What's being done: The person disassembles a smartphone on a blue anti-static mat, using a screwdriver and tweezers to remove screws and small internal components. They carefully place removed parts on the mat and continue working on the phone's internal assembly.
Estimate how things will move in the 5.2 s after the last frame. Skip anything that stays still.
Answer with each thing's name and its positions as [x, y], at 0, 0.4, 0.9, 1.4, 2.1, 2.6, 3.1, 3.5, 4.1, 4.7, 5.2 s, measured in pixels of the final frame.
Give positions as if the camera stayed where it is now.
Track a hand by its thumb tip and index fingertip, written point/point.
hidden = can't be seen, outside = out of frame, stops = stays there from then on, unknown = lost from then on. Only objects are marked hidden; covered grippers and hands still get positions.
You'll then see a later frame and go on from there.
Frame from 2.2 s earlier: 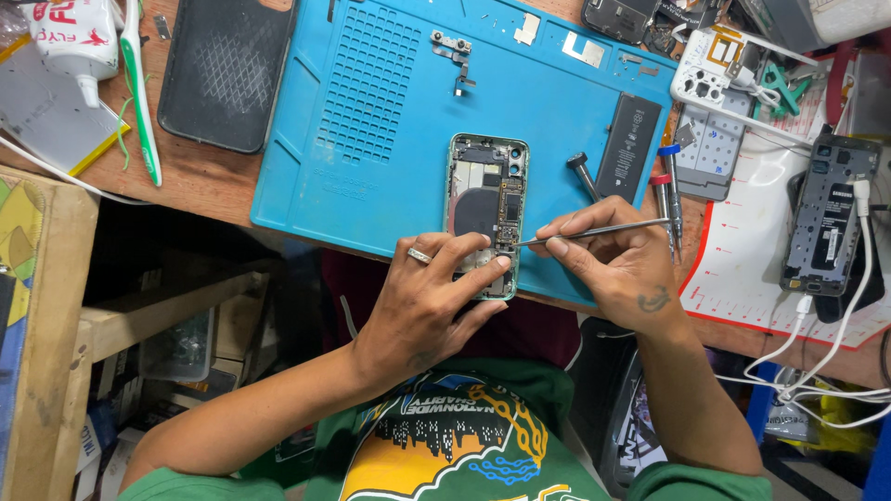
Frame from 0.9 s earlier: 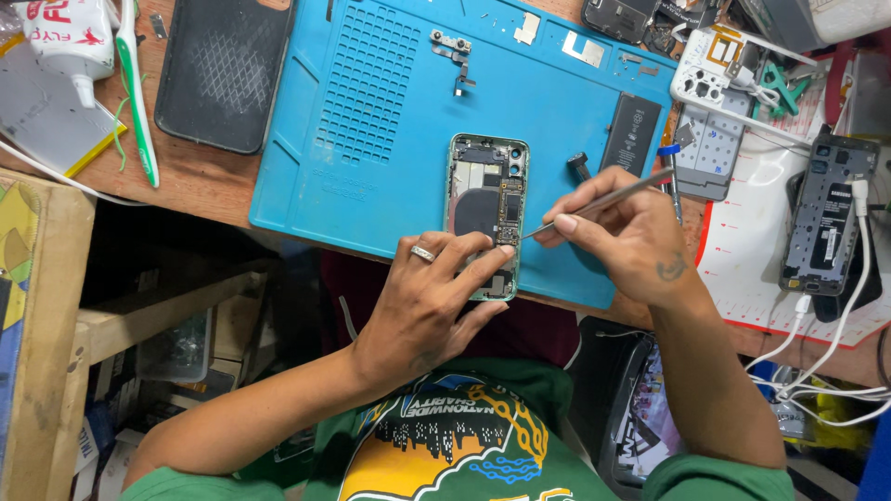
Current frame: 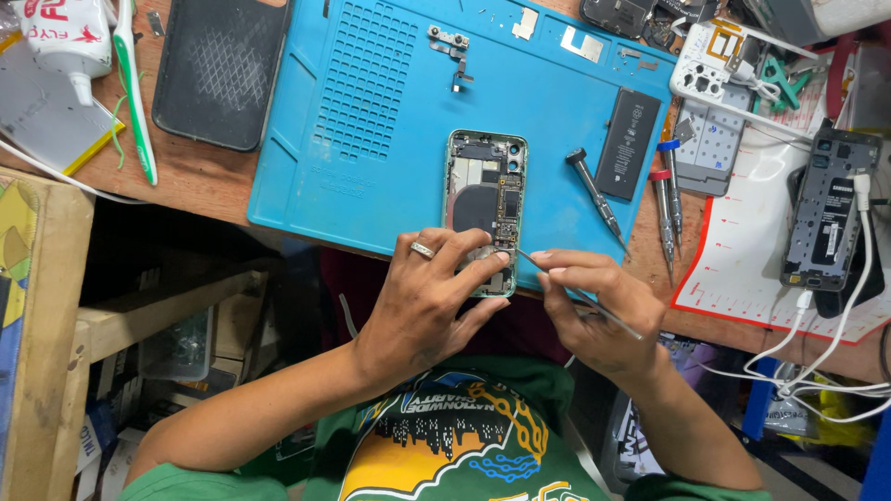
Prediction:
metal tweezers: [581, 295] [575, 300] [564, 310] [556, 314] [617, 282] [614, 260] [607, 220] [600, 206] [594, 211] stops
left hand: [498, 308]/[504, 258] [498, 308]/[503, 257] [499, 307]/[503, 258] [500, 307]/[503, 259] [505, 310]/[504, 257] [499, 217]/[499, 185] [505, 233]/[508, 193] stops
right hand: [540, 277]/[558, 271] [536, 277]/[553, 275] [535, 285]/[552, 286] [531, 291]/[543, 293] [579, 273]/[597, 262] [577, 248]/[583, 229] [574, 219]/[569, 194] [567, 204]/[560, 187] [561, 209]/[561, 188] [562, 210]/[563, 189] [566, 209]/[556, 188]

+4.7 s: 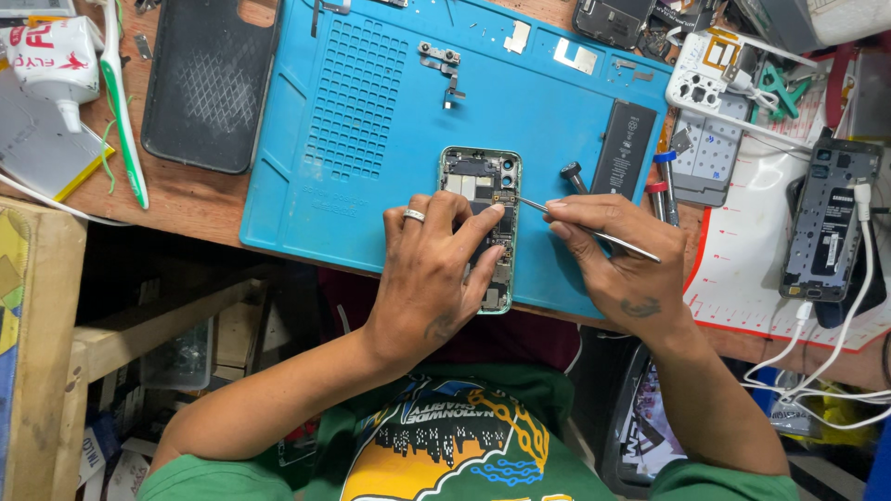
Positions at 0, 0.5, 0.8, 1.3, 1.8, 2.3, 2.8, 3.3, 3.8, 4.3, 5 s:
metal tweezers: [589, 230] [582, 227] [593, 225] [591, 222] [616, 247] [585, 243] [586, 196] [576, 197] [554, 195] [572, 196] [582, 203]
left hand: [501, 254]/[499, 210] [498, 254]/[497, 210] [497, 253]/[498, 211] [499, 253]/[498, 211] [505, 260]/[495, 217] [517, 285]/[504, 231] stops
right hand: [554, 227]/[555, 206] [558, 227]/[547, 206] [561, 223]/[554, 201] [563, 225]/[558, 205] [581, 234]/[584, 206] [585, 253]/[589, 204] [584, 211]/[567, 197] [588, 218]/[555, 196] [570, 214]/[543, 188] [580, 209]/[553, 192] [582, 218]/[561, 200]

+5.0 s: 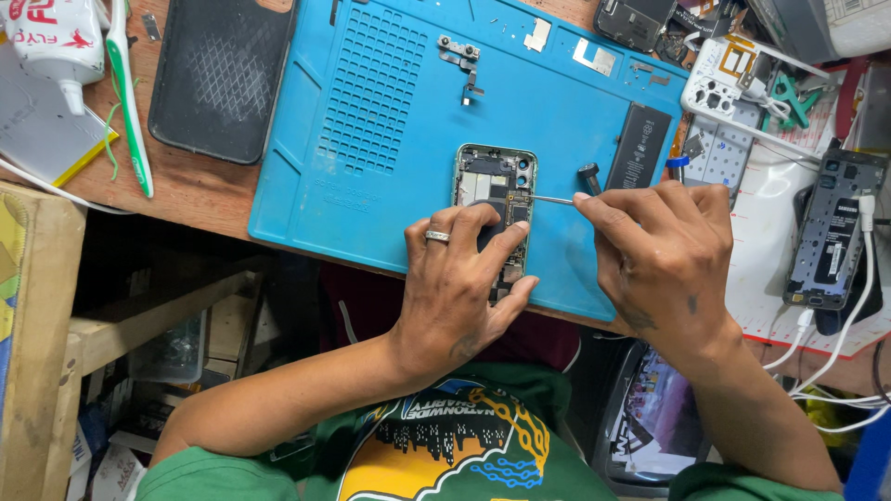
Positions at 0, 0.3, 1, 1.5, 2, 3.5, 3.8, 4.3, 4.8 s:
metal tweezers: [600, 205] [599, 201] [591, 203] [579, 202] [589, 203] [562, 196] [585, 188] [587, 196] [593, 188]
right hand: [598, 219]/[580, 201] [599, 217]/[581, 199] [591, 217]/[569, 199] [590, 222]/[561, 195] [589, 217]/[568, 195] [574, 216]/[552, 192] [593, 197]/[562, 185] [584, 206]/[570, 193] [591, 200]/[574, 191]

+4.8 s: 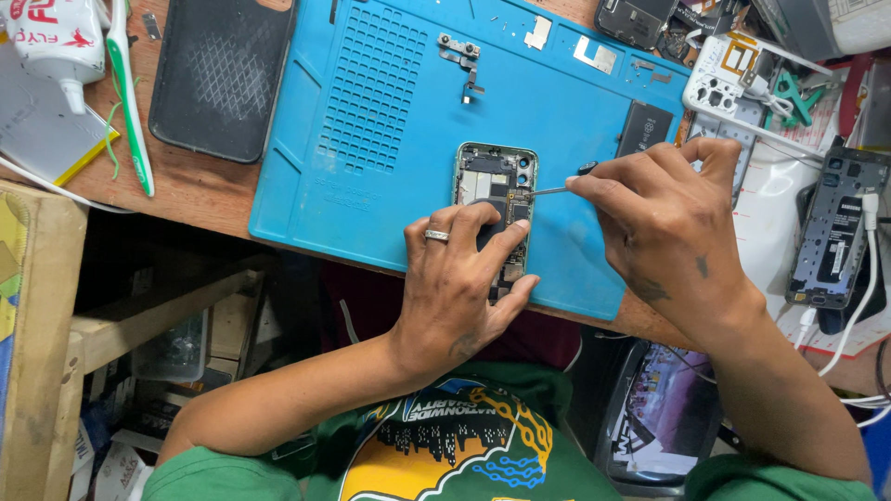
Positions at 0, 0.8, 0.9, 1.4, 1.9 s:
metal tweezers: [594, 184] [578, 176] [577, 175] [580, 193] [590, 209]
right hand: [592, 196]/[575, 187] [598, 192]/[558, 181] [596, 186]/[557, 180] [590, 209]/[565, 192] [585, 218]/[570, 203]

